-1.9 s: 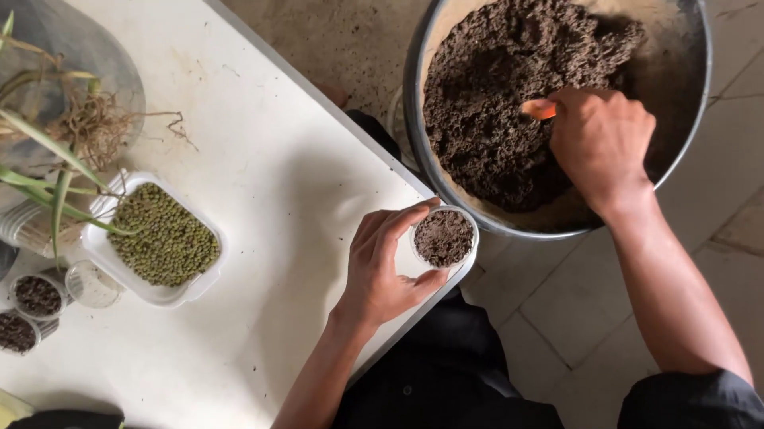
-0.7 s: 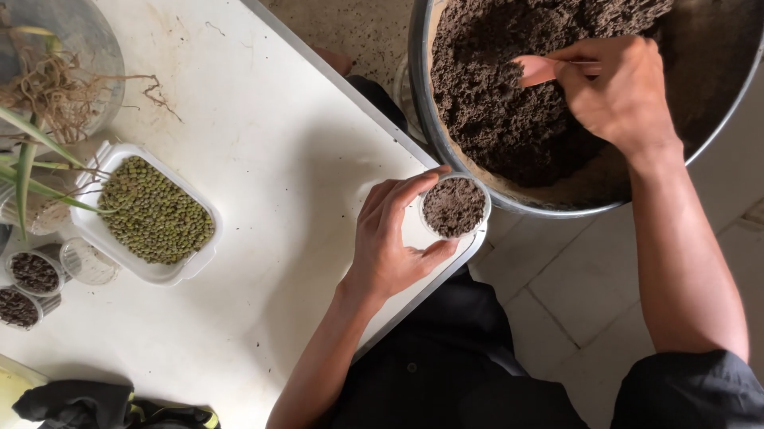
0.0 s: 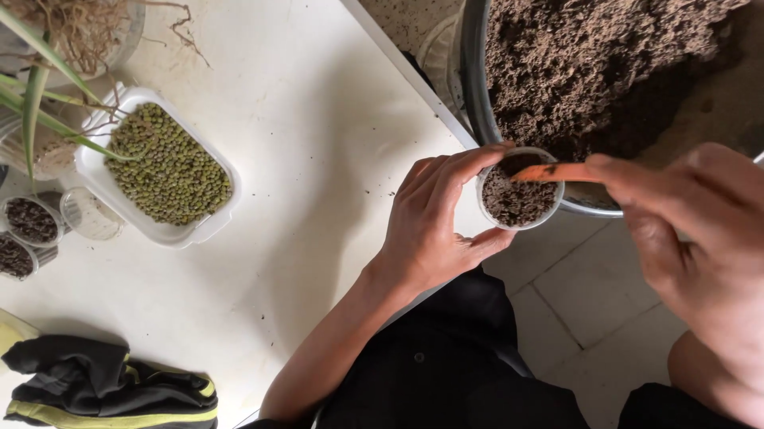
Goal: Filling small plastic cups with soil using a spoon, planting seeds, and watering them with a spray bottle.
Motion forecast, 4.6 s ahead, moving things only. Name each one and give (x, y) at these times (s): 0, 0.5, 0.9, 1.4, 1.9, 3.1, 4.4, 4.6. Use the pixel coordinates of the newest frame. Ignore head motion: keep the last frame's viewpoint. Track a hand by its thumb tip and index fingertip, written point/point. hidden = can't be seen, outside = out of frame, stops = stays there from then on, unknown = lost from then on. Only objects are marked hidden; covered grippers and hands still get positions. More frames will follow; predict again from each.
clear plastic cup filled with soil: (519, 188) (520, 193) (511, 197) (507, 205) (496, 229) (345, 305) outside outside
orange plastic spoon: (559, 173) (555, 203) (567, 192) (587, 231) hidden hidden hidden hidden
left hand: (512, 221)/(494, 156) (506, 227)/(495, 159) (502, 224)/(490, 163) (500, 232)/(482, 173) (496, 255)/(477, 196) (385, 335)/(281, 272) outside outside
right hand: (634, 182)/(602, 157) (636, 202)/(602, 190) (649, 189)/(620, 174) (679, 223)/(626, 216) (642, 249)/(570, 248) (565, 100)/(592, 90) (162, 425)/(108, 427) outside

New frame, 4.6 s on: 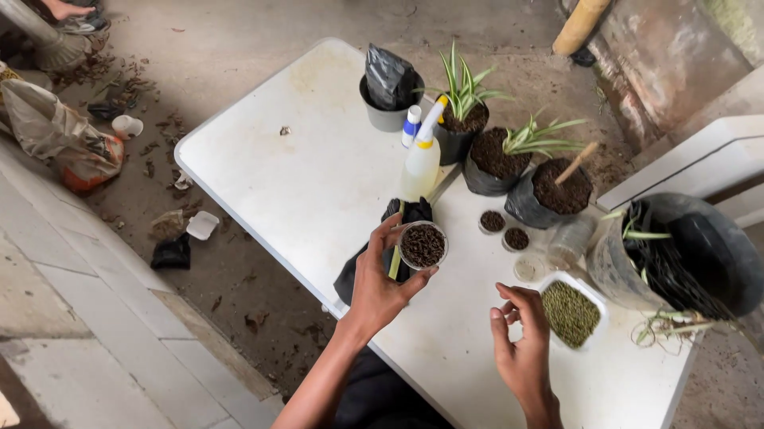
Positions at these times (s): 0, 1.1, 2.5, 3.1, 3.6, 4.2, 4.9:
clear plastic cup filled with soil: (423, 245) (401, 199) (499, 252) (497, 252) (494, 252) (492, 249) (489, 249)
spray bottle with yellow nozzle: (421, 162) (468, 191) (492, 359) stops
left hand: (433, 269)/(398, 214) (409, 224)/(377, 168) (498, 273)/(491, 222) (494, 275)/(488, 223) (491, 275)/(486, 222) (491, 272)/(481, 219) (485, 272)/(478, 219)
right hand: (496, 312)/(498, 288) (468, 163)/(475, 150) (510, 304)/(505, 299) (508, 298)/(501, 300) (504, 300)/(497, 298) stops

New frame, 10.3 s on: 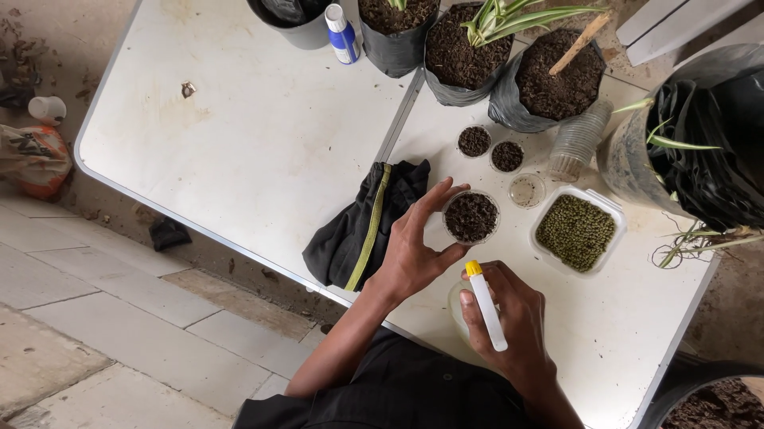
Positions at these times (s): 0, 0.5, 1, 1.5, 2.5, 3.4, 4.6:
clear plastic cup filled with soil: (470, 218) (465, 214) (463, 215) (433, 168) (439, 131) stops
spray bottle with yellow nozzle: (479, 309) (482, 309) (482, 308) (492, 331) (479, 328) (494, 267) (361, 108)
left hand: (469, 242)/(448, 181) (466, 240)/(444, 177) (465, 243)/(441, 179) (440, 193)/(407, 139) (440, 149)/(423, 98) (380, 155)/(365, 125) (375, 132)/(342, 102)
right hand: (467, 290)/(467, 278) (474, 287)/(470, 277) (479, 292)/(475, 274) (488, 322)/(482, 297) (461, 311)/(459, 291) (447, 243)/(453, 230) (338, 94)/(372, 24)

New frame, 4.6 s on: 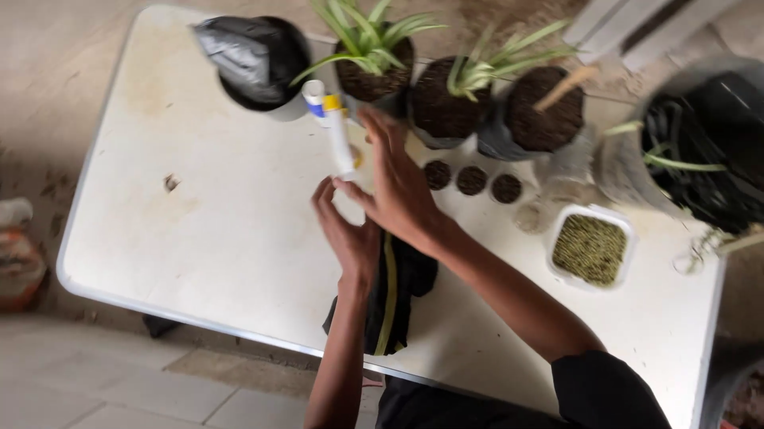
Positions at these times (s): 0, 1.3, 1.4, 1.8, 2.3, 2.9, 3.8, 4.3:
orange plastic spoon: (734, 427) (734, 427) (734, 427) (734, 427) outside outside outside outside
spray bottle with yellow nozzle: (347, 167) (323, 149) stops
clear plastic cup with dirt specks: (530, 217) (556, 247) (589, 283) (693, 405) outside (743, 425) (743, 426) (731, 422)
left hand: (374, 199)/(337, 179) (552, 302)/(541, 254) (587, 331)/(577, 272) (706, 428)/(729, 379) outside outside outside outside
right hand: (336, 180)/(360, 111) (579, 248)/(588, 247) (613, 284)/(621, 286) outside outside outside outside outside

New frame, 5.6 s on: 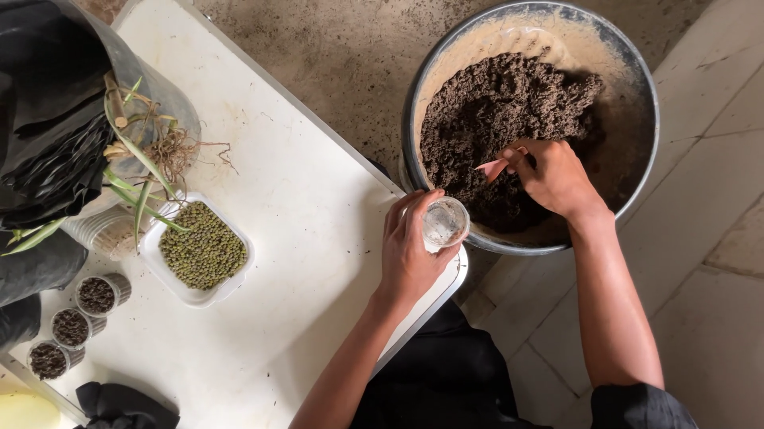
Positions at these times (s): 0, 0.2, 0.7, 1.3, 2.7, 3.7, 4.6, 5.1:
orange plastic spoon: (499, 164) (498, 168) (531, 160) (536, 167) (444, 222) (440, 220) (450, 232) (446, 224)
right hand: (496, 152)/(496, 171) (510, 152)/(502, 167) (554, 148)/(529, 159) (563, 140)/(545, 162) (477, 242)/(472, 242) (478, 239)/(466, 238) (490, 247)/(480, 252) (471, 241)/(468, 241)

